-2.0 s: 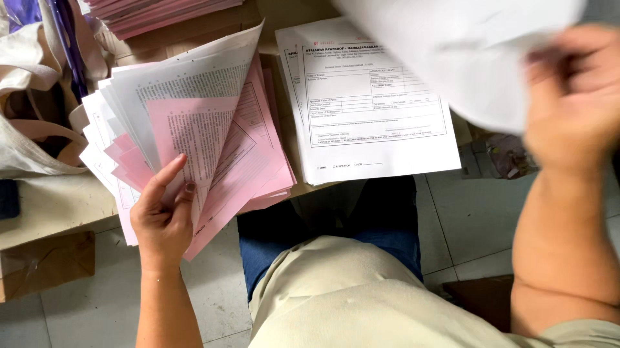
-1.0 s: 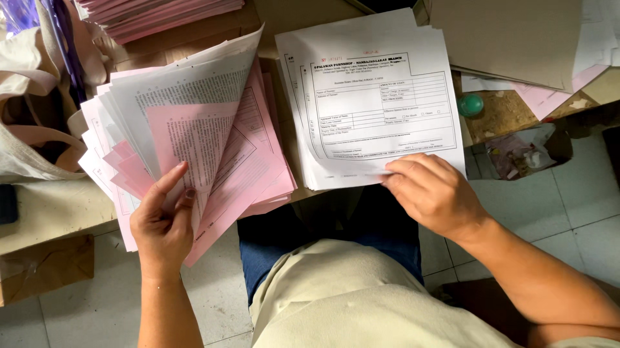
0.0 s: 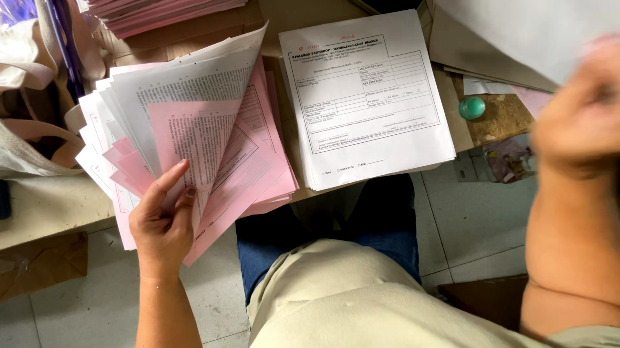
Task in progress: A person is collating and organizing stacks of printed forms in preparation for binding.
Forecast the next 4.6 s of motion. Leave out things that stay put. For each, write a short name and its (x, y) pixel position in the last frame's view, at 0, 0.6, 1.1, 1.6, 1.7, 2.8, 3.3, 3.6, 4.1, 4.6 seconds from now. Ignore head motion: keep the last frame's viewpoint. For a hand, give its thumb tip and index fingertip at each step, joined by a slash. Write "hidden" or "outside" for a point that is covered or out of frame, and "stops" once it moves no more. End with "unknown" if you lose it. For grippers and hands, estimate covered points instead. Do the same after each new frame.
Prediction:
bunch of white printed forms: (533, 29) (392, 110) (485, 53) (520, 52) (500, 53) (389, 106) (397, 100) (525, 46) (389, 104) (397, 109)
right hand: (559, 89)/(517, 69) (387, 177)/(395, 179) (501, 92)/(519, 104) (589, 71)/(590, 63) (585, 74)/(583, 64) (390, 175)/(395, 177) (423, 145)/(432, 126) (512, 89)/(562, 77) (393, 170)/(387, 167) (387, 174)/(387, 175)

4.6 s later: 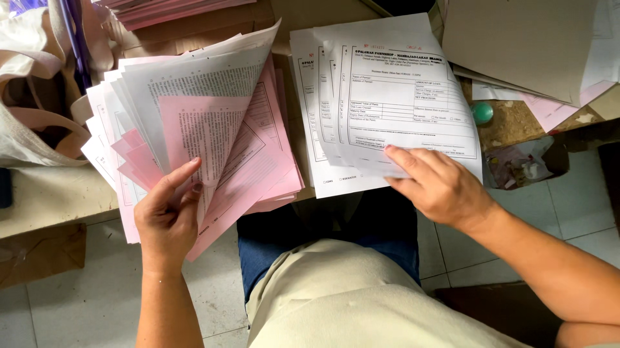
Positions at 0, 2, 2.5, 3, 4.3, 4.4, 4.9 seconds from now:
fanned bunch of pink and white forms: (185, 118) (182, 119) (185, 120) (185, 120) (186, 119) (185, 119) (106, 97)
bunch of white printed forms: (405, 111) hidden hidden (395, 109) (534, 44) (496, 68) (387, 128)
left hand: (197, 188)/(197, 166) (197, 188)/(194, 165) (196, 189)/(195, 166) (197, 188)/(197, 165) (195, 188)/(197, 165) (195, 188)/(196, 164) (118, 184)/(137, 150)

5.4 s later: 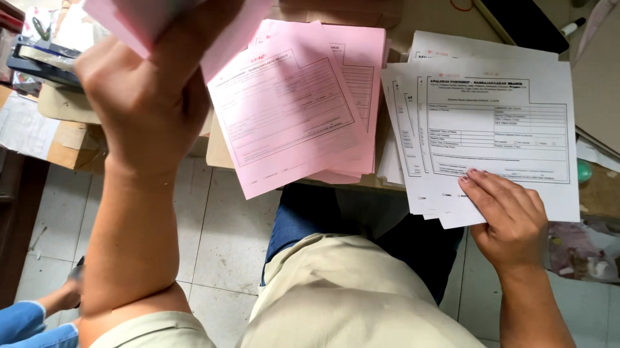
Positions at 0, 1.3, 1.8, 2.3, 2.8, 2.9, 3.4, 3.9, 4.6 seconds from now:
fanned bunch of pink and white forms: (179, 15) (359, 92) (358, 80) stops
bunch of white printed forms: (489, 140) outside (461, 160) outside outside (599, 149) (574, 139) (585, 140) (559, 154)
left hand: (167, 36)/(225, 7) (390, 165)/(411, 122) (405, 62)/(422, 106) (486, 86)/(487, 82) (503, 117)/(502, 105) (497, 121)/(486, 111) (488, 135)/(496, 115) (490, 133)/(499, 109) (477, 115)/(473, 114)
right hand: (491, 197)/(461, 181) outside (526, 193)/(486, 197) outside outside outside (581, 166)/(584, 176) (594, 165)/outside outside

